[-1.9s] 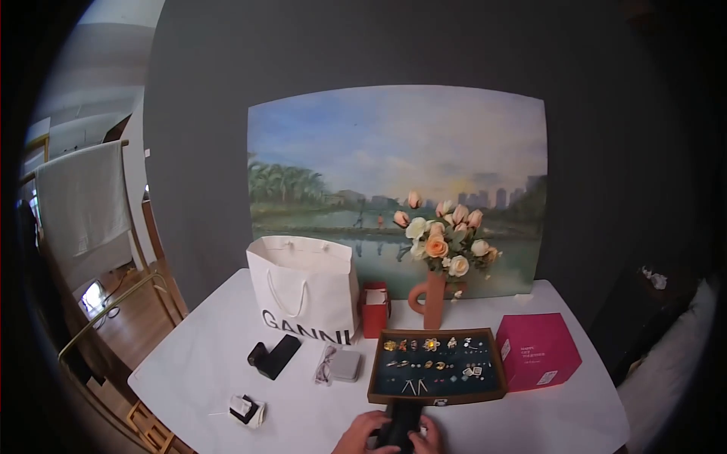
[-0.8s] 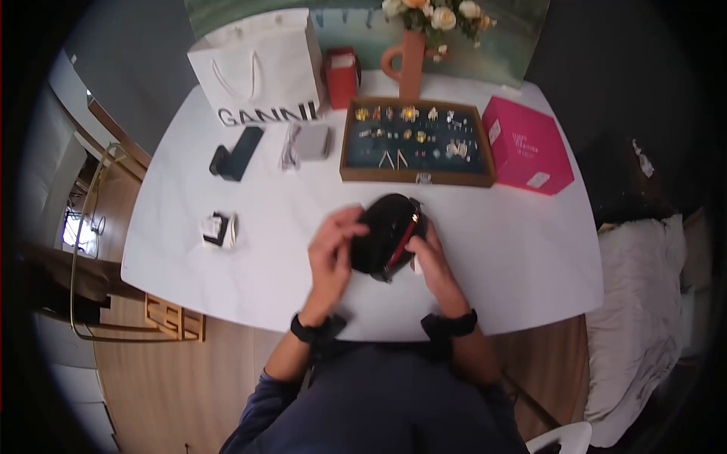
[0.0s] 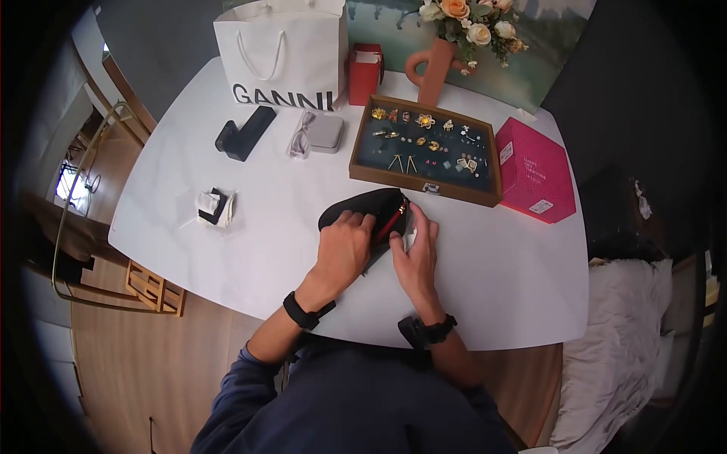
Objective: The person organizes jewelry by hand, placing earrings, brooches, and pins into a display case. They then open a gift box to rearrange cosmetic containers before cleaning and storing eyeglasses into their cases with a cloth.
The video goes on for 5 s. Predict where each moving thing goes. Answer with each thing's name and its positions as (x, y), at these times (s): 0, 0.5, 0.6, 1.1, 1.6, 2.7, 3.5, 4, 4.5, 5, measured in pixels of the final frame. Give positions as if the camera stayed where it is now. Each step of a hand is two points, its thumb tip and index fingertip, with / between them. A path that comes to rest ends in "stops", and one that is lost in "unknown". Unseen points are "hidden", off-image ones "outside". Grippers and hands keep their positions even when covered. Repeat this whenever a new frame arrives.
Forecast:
black soft sunglasses pouch: (369, 221) (349, 239) (353, 250) (374, 267) (395, 249) stops
red and black sunglasses: (389, 224) (375, 228) (375, 237) (363, 248) (382, 233) (389, 137) (425, 181) (418, 175) (414, 186) (399, 192)
white cleaning cloth: (409, 238) (392, 264) (397, 261) (425, 243) (435, 227) (417, 182) hidden hidden (422, 176) (449, 198)
left hand: (367, 235)/(371, 226) (358, 233)/(361, 229) (356, 233)/(362, 228) (352, 231)/(356, 234) (360, 224)/(364, 226) (377, 164)/(375, 163) (396, 187)/(394, 180) (394, 201)/(392, 194) (384, 210)/(381, 203) (348, 177)/(359, 175)
right hand: (397, 234)/(418, 204) (379, 258)/(378, 247) (379, 258)/(381, 250) (415, 241)/(401, 220) (422, 227)/(416, 222) (421, 182)/(416, 167) (409, 193)/(407, 184) (409, 194)/(408, 190) (429, 193)/(428, 183) (452, 199)/(458, 161)

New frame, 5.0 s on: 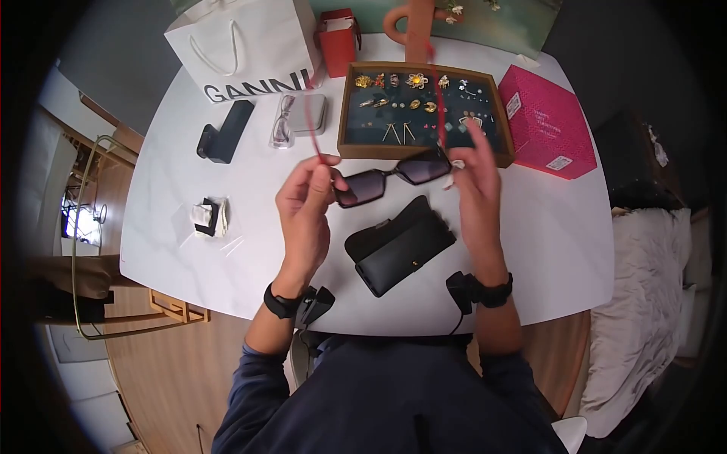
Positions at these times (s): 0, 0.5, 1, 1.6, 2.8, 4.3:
black soft sunglasses pouch: (400, 245) (400, 245) (400, 245) (400, 245) (397, 246) (398, 228)
red and black sunglasses: (391, 176) (397, 174) (338, 181) (349, 188) (403, 240) hidden
white cleaning cloth: (453, 173) (414, 182) (364, 195) (351, 212) hidden (418, 243)
left hand: (326, 171)/(341, 164) (341, 172)/(353, 157) (359, 181)/(362, 162) (375, 196)/(370, 178) (388, 250)/(386, 247) (403, 239)/(405, 225)
right hand: (457, 174)/(458, 127) (448, 172)/(434, 135) (383, 202)/(369, 190) (365, 205)/(355, 200) (430, 248)/(424, 235) (425, 247)/(411, 218)

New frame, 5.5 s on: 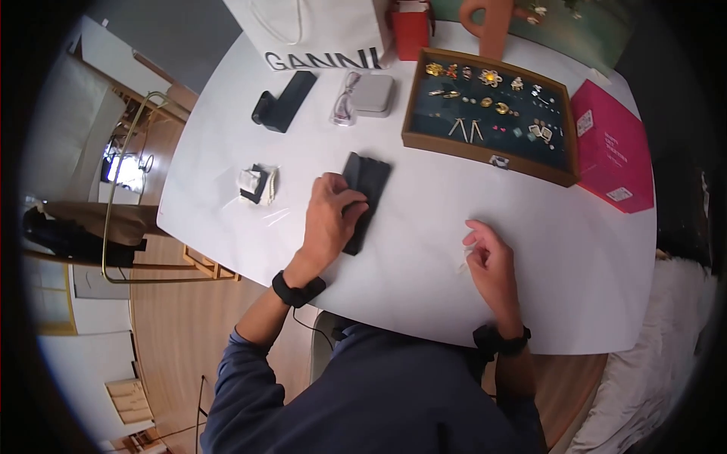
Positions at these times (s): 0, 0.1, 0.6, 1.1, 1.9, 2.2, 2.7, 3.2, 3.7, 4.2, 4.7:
black soft sunglasses pouch: (363, 199) (347, 188) (309, 133) (319, 99) stops
white cleaning cloth: (467, 259) (466, 258) (468, 258) (471, 256) (501, 246) hidden hidden hidden hidden (502, 218) (496, 230)
black rectangular glasses case: (291, 101) (291, 101) (291, 101) (293, 88) (376, 187) (464, 224) (494, 216) (493, 203) (460, 196) (461, 195) (465, 191)
left hand: (362, 209)/(362, 199) (349, 199)/(345, 187) (315, 146)/(307, 133) (290, 103)/(281, 86) (339, 210)/(332, 174) (416, 246)/(419, 212) (480, 240)/(492, 235) (475, 223)/(508, 212) (430, 159)/(423, 148) (442, 213)/(450, 208) (459, 216)/(460, 205)
right hand: (474, 255)/(469, 225) (475, 255)/(469, 226) (476, 252)/(470, 227) (478, 250)/(471, 226) (503, 219)/(494, 208) (471, 246)/(485, 198) (456, 229)/(482, 196) (486, 227)/(495, 186) (489, 208)/(494, 188) (494, 213)/(504, 204) (483, 218)/(480, 205)

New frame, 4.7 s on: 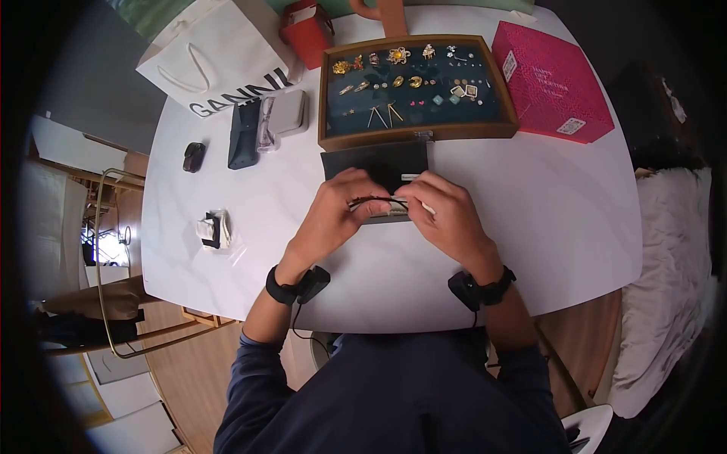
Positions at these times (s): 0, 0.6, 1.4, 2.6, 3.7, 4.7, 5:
white cleaning cloth: (428, 209) (462, 190) (442, 180) (386, 201) (437, 168) (372, 218) (375, 218)
thin black-framed eyeglasses: (379, 203) (395, 212) (391, 190) (382, 184) (388, 183) (350, 187) (359, 191)
left hand: (385, 208)/(384, 196) (341, 192)/(341, 194) (357, 193)/(361, 195) (366, 185)/(371, 183) (342, 196)/(351, 189) (358, 189)/(361, 175) (364, 194)/(365, 184)
right hand: (412, 201)/(403, 190) (452, 162)/(443, 160) (435, 182)/(434, 165) (404, 201)/(387, 186) (452, 175)/(445, 149) (386, 226)/(377, 219) (387, 228)/(379, 219)

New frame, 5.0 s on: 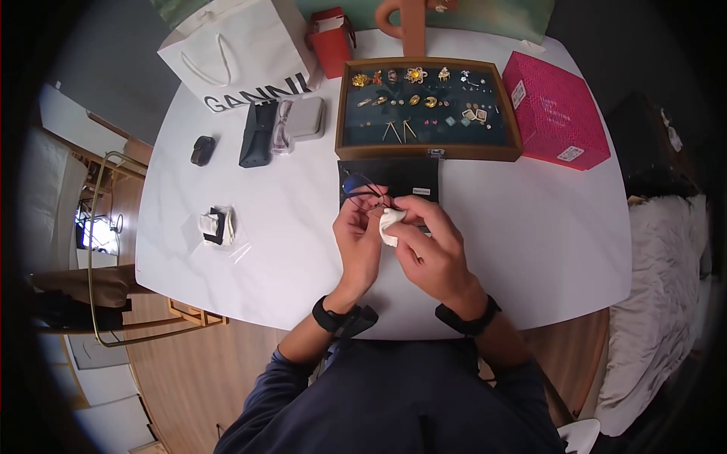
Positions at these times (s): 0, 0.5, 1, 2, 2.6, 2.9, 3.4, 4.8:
white cleaning cloth: (392, 225) (420, 189) (454, 220) (441, 226) (466, 218) (474, 221) (474, 222) (395, 238)
black rectangular glasses case: (393, 185) (393, 185) (393, 185) (393, 185) (393, 200) (399, 224) (375, 232) (234, 136)
thin black-framed eyeglasses: (376, 199) (419, 256) (364, 211) (407, 219) (395, 222) hidden hidden hidden
small dark brown glasses case: (202, 150) (202, 150) (202, 150) (202, 150) (202, 150) (202, 150) (202, 150) (365, 203)
left hand: (381, 202)/(383, 192) (414, 246)/(421, 235) (346, 225)/(347, 223) (392, 217)/(398, 211) (348, 174)/(344, 164) (358, 256)/(365, 230) (350, 251)/(343, 236) (370, 225)/(347, 182)
right hand: (402, 236)/(397, 226) (433, 191)/(432, 165) (463, 223)/(448, 206) (448, 229)/(433, 212) (466, 222)/(459, 201) (472, 224)/(465, 206) (472, 220)/(465, 206) (380, 247)/(395, 190)

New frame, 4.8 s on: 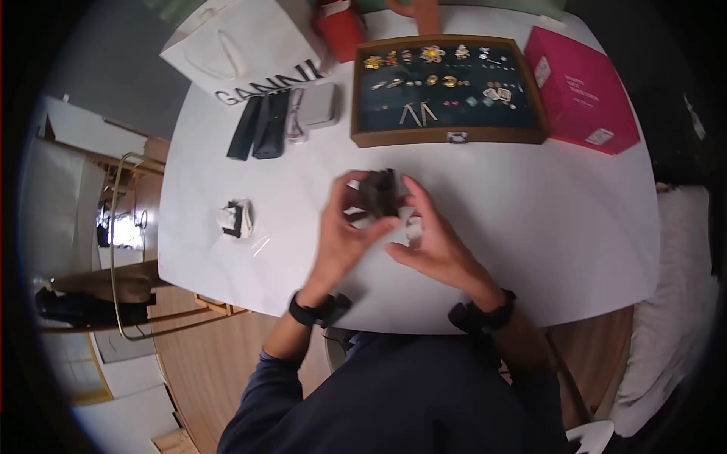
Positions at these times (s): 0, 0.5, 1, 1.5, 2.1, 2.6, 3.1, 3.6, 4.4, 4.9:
white cleaning cloth: (413, 229) (450, 235) (450, 234) (443, 237) (432, 242) (446, 249) (457, 223) (393, 247) (448, 194) (458, 222)
small dark brown glasses case: (379, 194) (410, 214) (425, 219) (444, 213) (480, 207) stops
folding metal reading glasses: hidden hidden hidden (389, 191) (405, 234) (408, 237) (413, 236) (409, 217) (404, 221) (430, 205)
left hand: (387, 216)/(361, 171) (377, 178)/(385, 196) (392, 205)/(398, 192) (375, 201)/(372, 195) (386, 226)/(387, 223) (377, 240)/(384, 233) (376, 239)/(379, 234) (372, 239)/(373, 237) (364, 244)/(375, 232) (410, 211)/(411, 200)
right hand: (397, 239)/(412, 178) (429, 241)/(431, 195) (435, 234)/(440, 201) (471, 227)/(467, 192) (417, 237)/(403, 222) (441, 245)/(434, 233) (448, 229)/(440, 210) (403, 238)/(403, 238) (449, 198)/(446, 187) (463, 224)/(463, 212)

